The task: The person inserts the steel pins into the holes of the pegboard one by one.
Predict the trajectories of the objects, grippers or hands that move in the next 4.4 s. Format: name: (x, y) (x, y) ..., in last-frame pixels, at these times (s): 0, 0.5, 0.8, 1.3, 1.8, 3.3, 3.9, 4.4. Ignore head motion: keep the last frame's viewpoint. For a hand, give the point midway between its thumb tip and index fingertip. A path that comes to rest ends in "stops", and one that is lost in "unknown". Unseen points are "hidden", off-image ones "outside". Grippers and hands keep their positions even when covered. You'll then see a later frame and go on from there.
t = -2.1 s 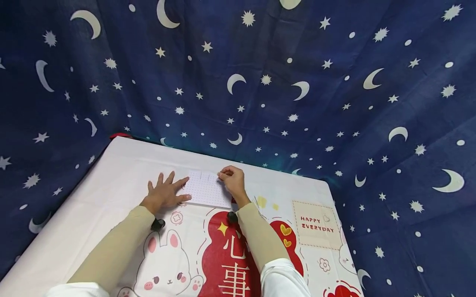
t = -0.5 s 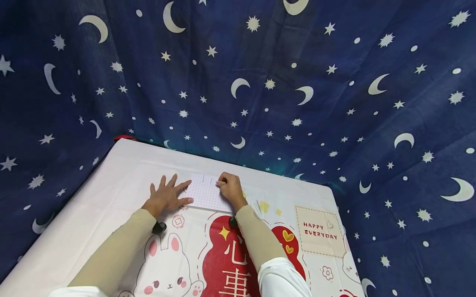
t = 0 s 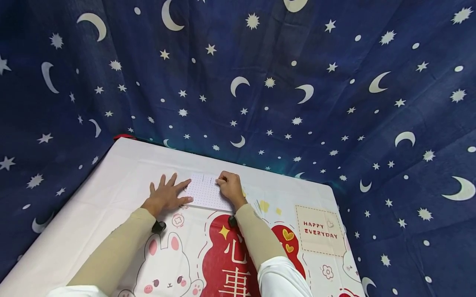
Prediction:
right hand: (218, 182) (219, 182) (218, 182) (238, 186) (255, 195) (253, 208) (252, 210) (252, 205)

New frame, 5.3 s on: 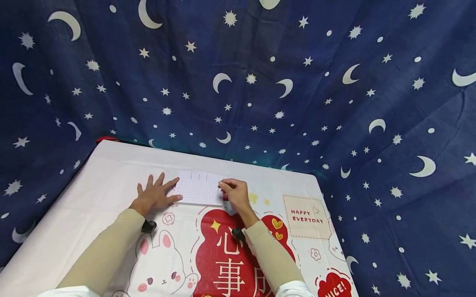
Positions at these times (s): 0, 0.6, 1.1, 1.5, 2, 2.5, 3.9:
thin steel pin: (219, 183) (207, 178) (201, 176) (195, 176) (191, 177) (189, 179) (188, 181)
right hand: (220, 183) (208, 179) (202, 176) (196, 175) (191, 178) stops

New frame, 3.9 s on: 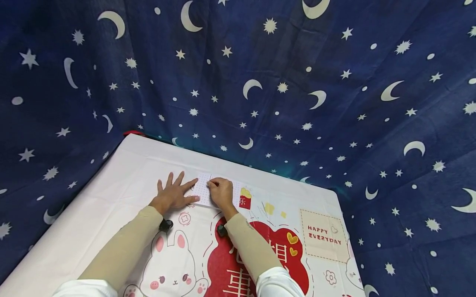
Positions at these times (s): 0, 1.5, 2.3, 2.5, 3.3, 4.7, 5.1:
thin steel pin: hidden hidden hidden hidden (250, 218) (234, 191) (228, 183)
right hand: (209, 182) (211, 184) (252, 201) (255, 210) (252, 221) (235, 190) (229, 182)

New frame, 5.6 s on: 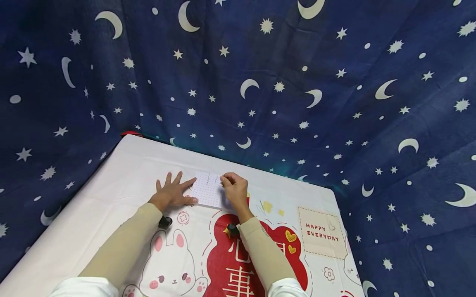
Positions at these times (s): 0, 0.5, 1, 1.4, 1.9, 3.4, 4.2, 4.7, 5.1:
right hand: (222, 177) (217, 179) (216, 181) (215, 183) (215, 183) (223, 183) (254, 189) (266, 205) (264, 207)

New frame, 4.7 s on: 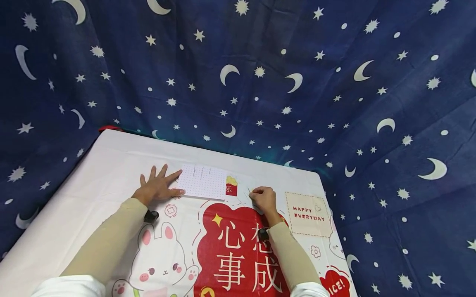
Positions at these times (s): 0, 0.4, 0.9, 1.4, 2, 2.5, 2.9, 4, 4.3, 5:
thin steel pin: hidden hidden hidden (248, 193) (248, 192) (249, 193) (246, 185) (221, 171) (219, 171) (212, 174)
right hand: (253, 193) (251, 195) (251, 196) (250, 196) (252, 194) (251, 194) (247, 188) (221, 172) (219, 171) (213, 172)

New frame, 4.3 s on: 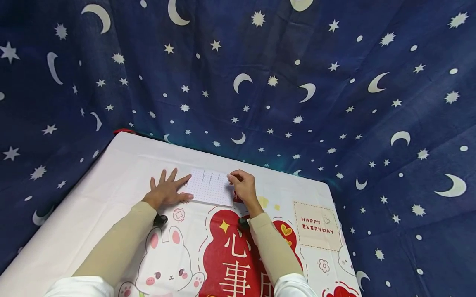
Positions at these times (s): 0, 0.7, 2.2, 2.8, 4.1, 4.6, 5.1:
thin steel pin: (228, 177) (221, 179) stops
right hand: (229, 176) (222, 177) (218, 181) (218, 181) (254, 186) (259, 202) (260, 202)

